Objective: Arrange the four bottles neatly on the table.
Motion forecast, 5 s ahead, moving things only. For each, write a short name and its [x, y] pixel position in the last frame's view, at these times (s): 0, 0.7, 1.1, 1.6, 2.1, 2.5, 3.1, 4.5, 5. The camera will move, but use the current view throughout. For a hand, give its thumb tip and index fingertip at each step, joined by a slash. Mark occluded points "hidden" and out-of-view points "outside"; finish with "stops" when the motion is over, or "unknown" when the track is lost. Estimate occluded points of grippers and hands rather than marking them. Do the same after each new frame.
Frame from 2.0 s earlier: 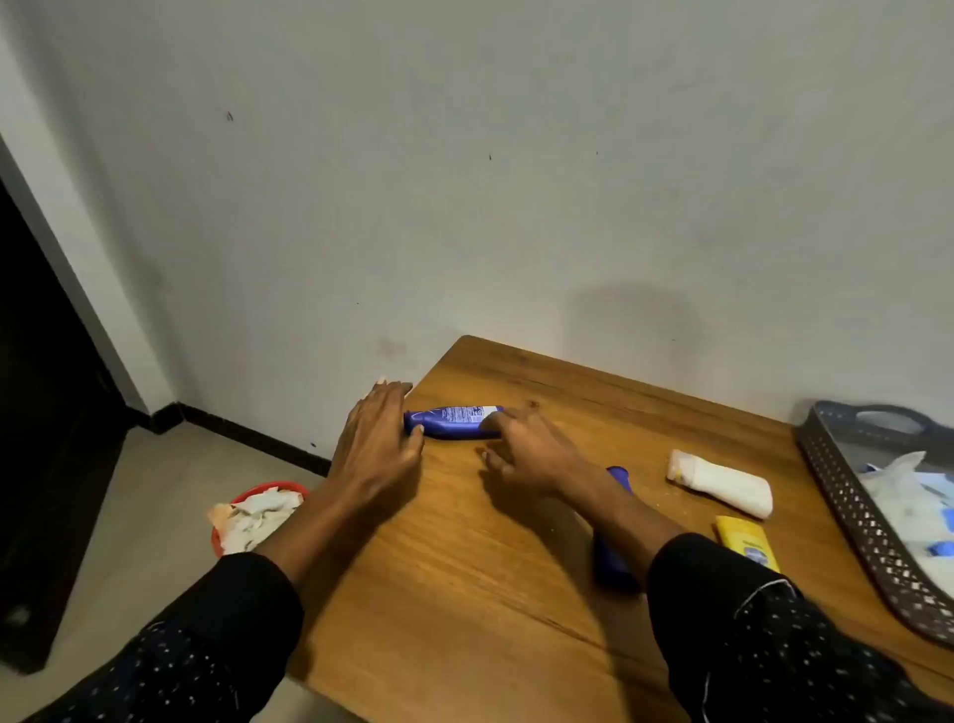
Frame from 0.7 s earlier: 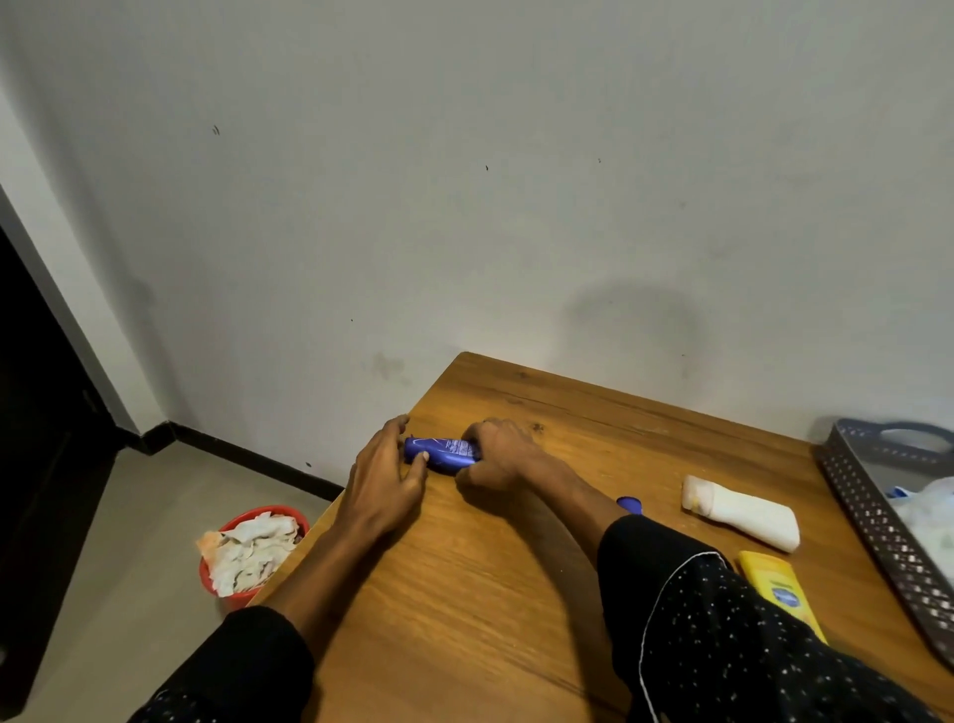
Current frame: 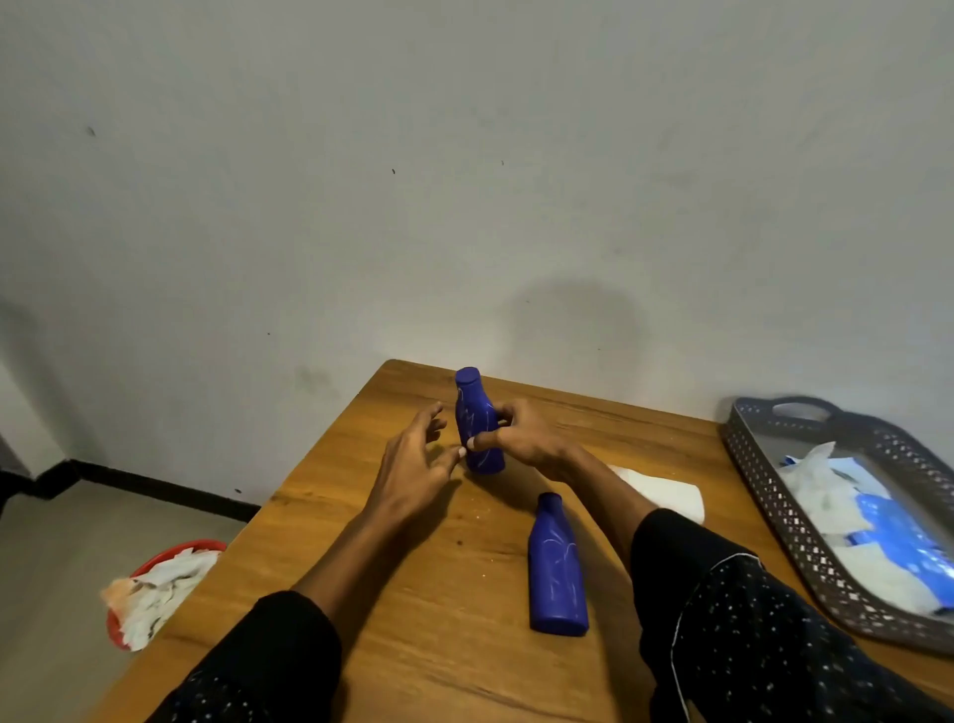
blue lotion bottle: [556, 568] [556, 568] [556, 568] [556, 568] [585, 489] [557, 445] [553, 447] [544, 445] [544, 445]
yellow lotion bottle: [694, 585] [694, 585] [694, 585] [694, 585] [694, 585] [694, 585] [694, 585] [605, 453] [598, 450]
left hand: [462, 448]/[439, 396] [481, 470]/[461, 411] [487, 477]/[469, 416] [498, 484]/[477, 426] [499, 482]/[464, 422] [496, 484]/[464, 421] [494, 487]/[458, 420] [486, 495]/[454, 431] [489, 500]/[453, 435]
right hand: [470, 445]/[473, 428] [481, 460]/[483, 435] [484, 474]/[484, 446] [515, 519]/[558, 463] [525, 458]/[558, 426] [519, 431]/[539, 401] [522, 459]/[542, 420] [597, 444]/[616, 412] [601, 460]/[607, 426]

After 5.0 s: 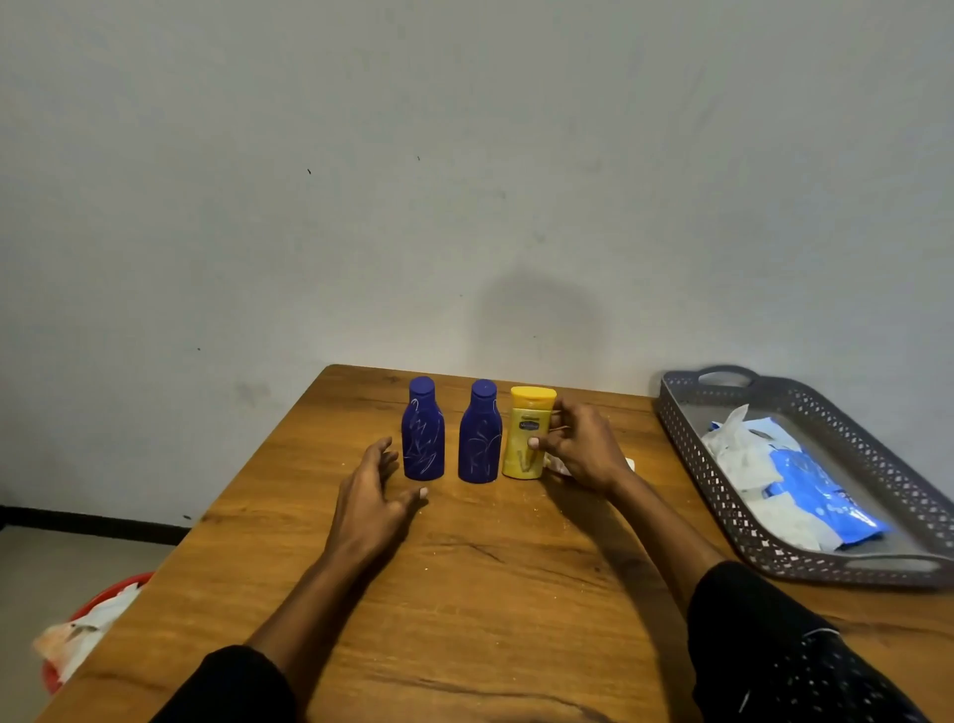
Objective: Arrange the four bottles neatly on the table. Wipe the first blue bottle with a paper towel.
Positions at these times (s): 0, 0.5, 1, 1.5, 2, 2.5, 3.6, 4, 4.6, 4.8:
white lotion bottle: [560, 467] [560, 467] [587, 454] [612, 435] [590, 438] stops
white paper towel: [790, 520] [790, 520] [790, 520] [790, 520] [790, 520] [790, 520] [835, 509] [842, 427] [816, 456] [809, 448]
left hand: [427, 493]/[388, 432] [433, 492]/[387, 429] [436, 495]/[391, 433] [434, 498]/[376, 435] [433, 498]/[370, 432] [446, 508]/[376, 436] [577, 532]/[507, 440] [616, 529]/[554, 439] [618, 529]/[563, 447] [614, 525]/[565, 450]
right hand: [534, 442]/[539, 409] [543, 450]/[544, 405] [581, 477]/[576, 433] [574, 446]/[605, 410] [560, 450]/[591, 412] [599, 471]/[631, 395] [803, 489]/[827, 492] [874, 416]/[876, 428] [852, 446]/[843, 444] [835, 438]/[826, 431]

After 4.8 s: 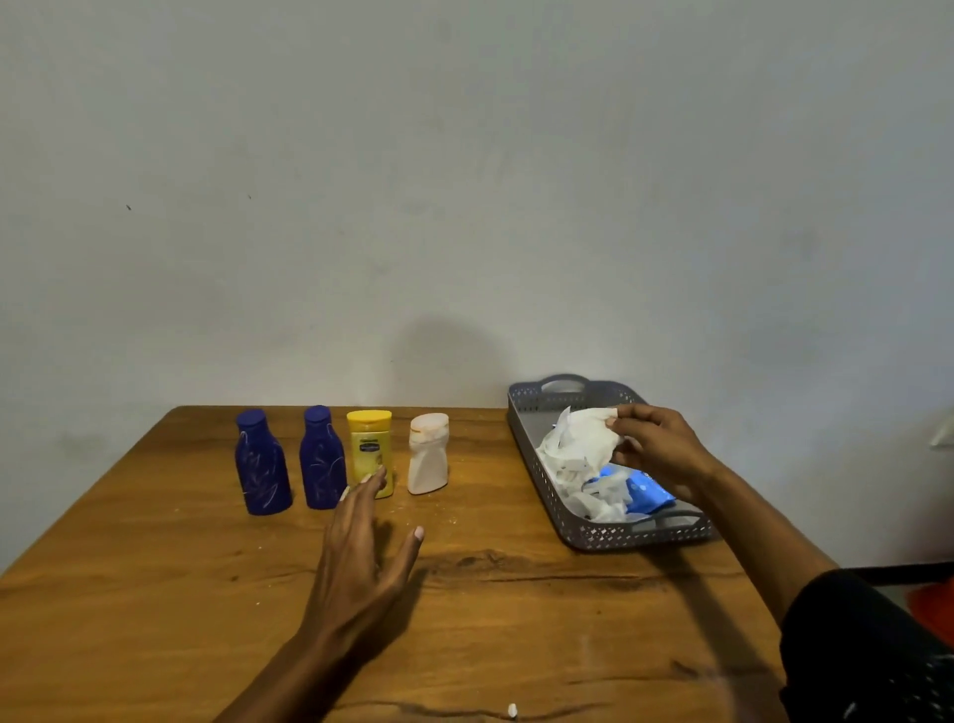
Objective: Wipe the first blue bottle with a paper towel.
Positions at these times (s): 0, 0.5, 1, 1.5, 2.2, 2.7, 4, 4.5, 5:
blue lotion bottle: [261, 465] [261, 465] [261, 465] [261, 465] [244, 497] [272, 511] [285, 498] [281, 492] [283, 490]
white paper towel: [589, 437] [435, 514] [301, 532] [289, 547] [263, 514] [258, 431] [241, 483] [243, 535] [246, 543]
left hand: [426, 526]/[383, 464] [420, 494]/[428, 490] [283, 499]/[291, 500] [251, 472]/[215, 432] [244, 490]/[237, 484] [252, 476]/[286, 458] [248, 470]/[304, 459] [247, 478]/[314, 473] [248, 472]/[296, 451]
right hand: [611, 426]/[605, 421] [445, 469]/[438, 459] [314, 510]/[309, 497] [300, 529]/[301, 505] [285, 498]/[275, 471] [280, 447]/[266, 407] [267, 507]/[270, 472] [273, 563]/[266, 525] [273, 559]/[274, 521]

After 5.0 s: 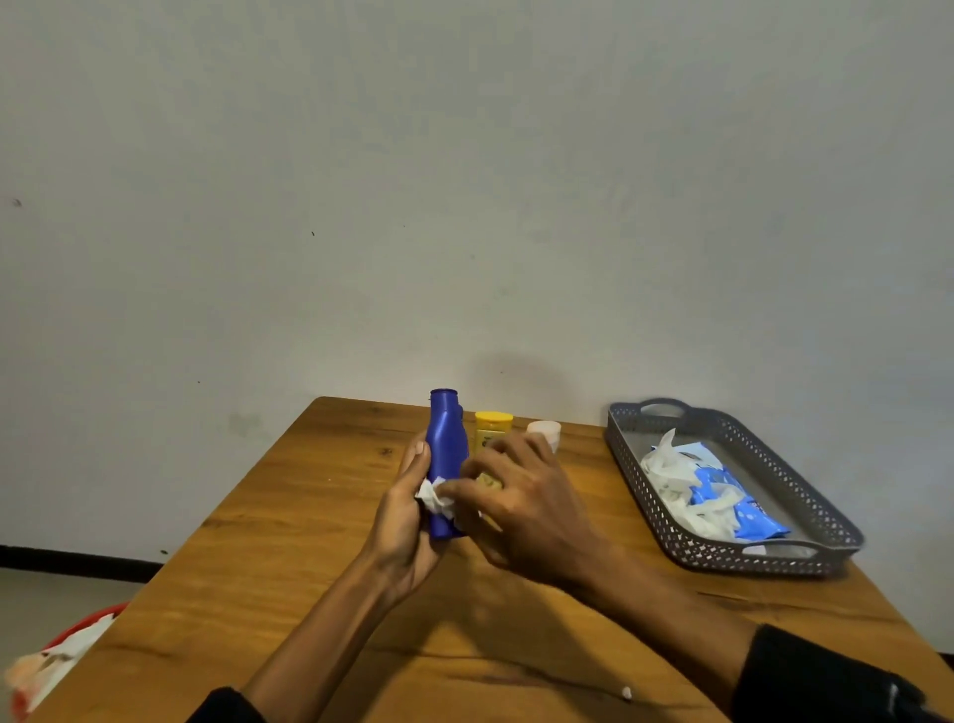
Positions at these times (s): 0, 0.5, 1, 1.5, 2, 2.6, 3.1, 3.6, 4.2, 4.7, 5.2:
blue lotion bottle: [446, 465] [460, 466] [472, 467] [468, 486] [477, 492] [475, 482] [478, 483] [484, 485] [476, 466] [481, 467] [486, 471]
white paper towel: [435, 498] [459, 481] [473, 497] [478, 509] [483, 456] [478, 450] [461, 447] [483, 414] [465, 503] [480, 478] [493, 435]
left hand: [432, 445]/[456, 435] [438, 443]/[477, 444] [448, 441]/[493, 451] [448, 444]/[487, 464] [461, 443]/[488, 453] [466, 429]/[510, 441] [473, 430]/[510, 444] [478, 430]/[509, 444] [465, 415]/[513, 433] [456, 417]/[496, 427] [460, 417]/[493, 438]
right hand: [453, 514]/[448, 486] [483, 491]/[472, 465] [498, 499]/[489, 476] [501, 514]/[487, 494] [510, 462]/[493, 437] [494, 456]/[483, 435] [491, 461]/[475, 434] [509, 421]/[499, 397] [485, 513]/[472, 486] [504, 481]/[489, 456] [516, 438]/[507, 418]

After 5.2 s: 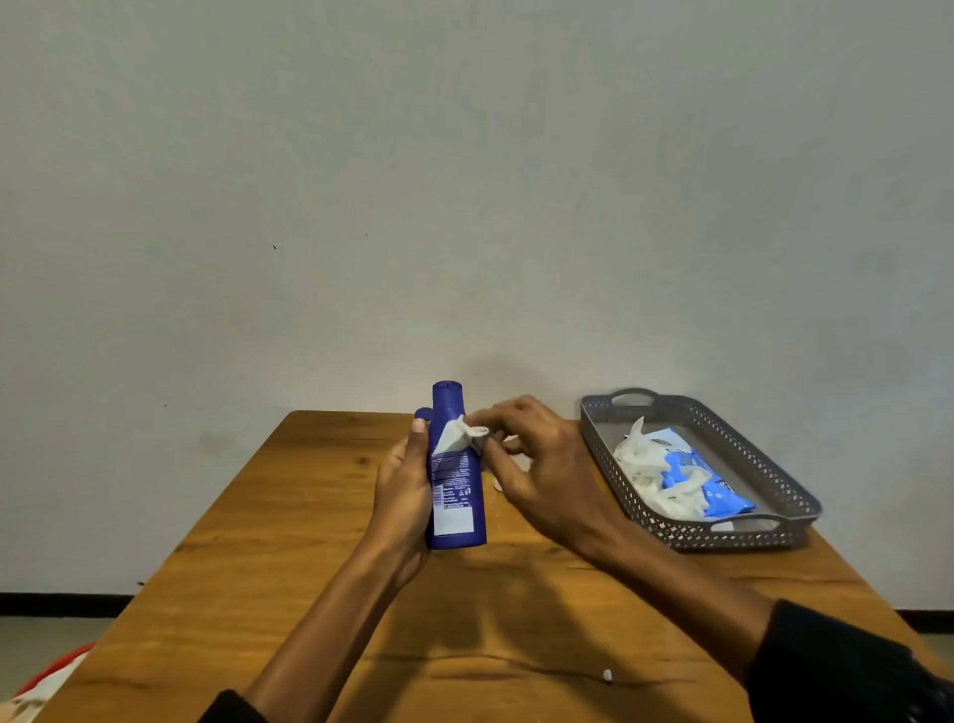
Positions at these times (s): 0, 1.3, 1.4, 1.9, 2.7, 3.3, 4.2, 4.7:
blue lotion bottle: [455, 471] [463, 489] [467, 489] [447, 480] [430, 464] [429, 470] [491, 490] [487, 516]
white paper towel: [459, 435] [456, 431] [460, 414] [449, 489] [462, 489] [468, 477] [484, 436] [507, 411]
left hand: [427, 419]/[460, 438] [455, 423]/[487, 443] [456, 421]/[492, 440] [398, 399]/[480, 418] [383, 423]/[418, 433] [379, 424]/[437, 427] [491, 423]/[509, 440] [531, 483]/[525, 459]
right hand: [481, 436]/[471, 417] [480, 432]/[468, 416] [488, 419]/[476, 401] [469, 495]/[455, 471] [485, 492]/[475, 464] [494, 478]/[480, 452] [512, 435]/[501, 419] [523, 400]/[504, 391]

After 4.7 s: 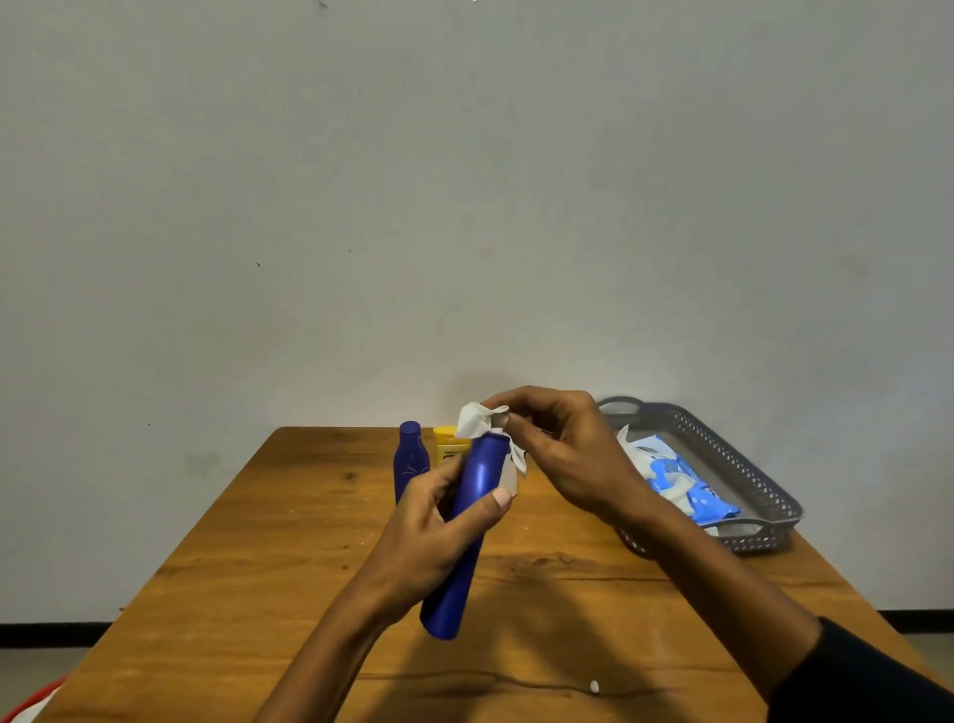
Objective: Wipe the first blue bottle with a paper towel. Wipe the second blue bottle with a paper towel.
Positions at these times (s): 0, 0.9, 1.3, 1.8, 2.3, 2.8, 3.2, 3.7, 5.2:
blue lotion bottle: [467, 529] [433, 499] [385, 492] [346, 487] [330, 490] stops
blue lotion bottle: [410, 467] [410, 467] [410, 467] [410, 467] [410, 467] [410, 467] [410, 467] [410, 467] [468, 532]
white paper towel: [486, 423] [456, 460] [431, 563] [419, 524] [409, 558] [410, 560] [423, 558] [467, 549] [451, 484]
left hand: [509, 495]/[505, 471] [411, 468]/[437, 443] [357, 462]/[376, 447] [336, 478]/[339, 452] [322, 482]/[324, 454] [321, 504]/[318, 454] [326, 502]/[287, 464] [412, 444]/[388, 406] [452, 485]/[461, 459]
right hand: [502, 412]/[483, 404] [459, 462]/[447, 447] [430, 549]/[412, 540] [428, 524]/[419, 506] [422, 545]/[408, 534] [422, 545]/[408, 535] [435, 547]/[422, 538] [475, 541]/[464, 530] [471, 506]/[456, 474]

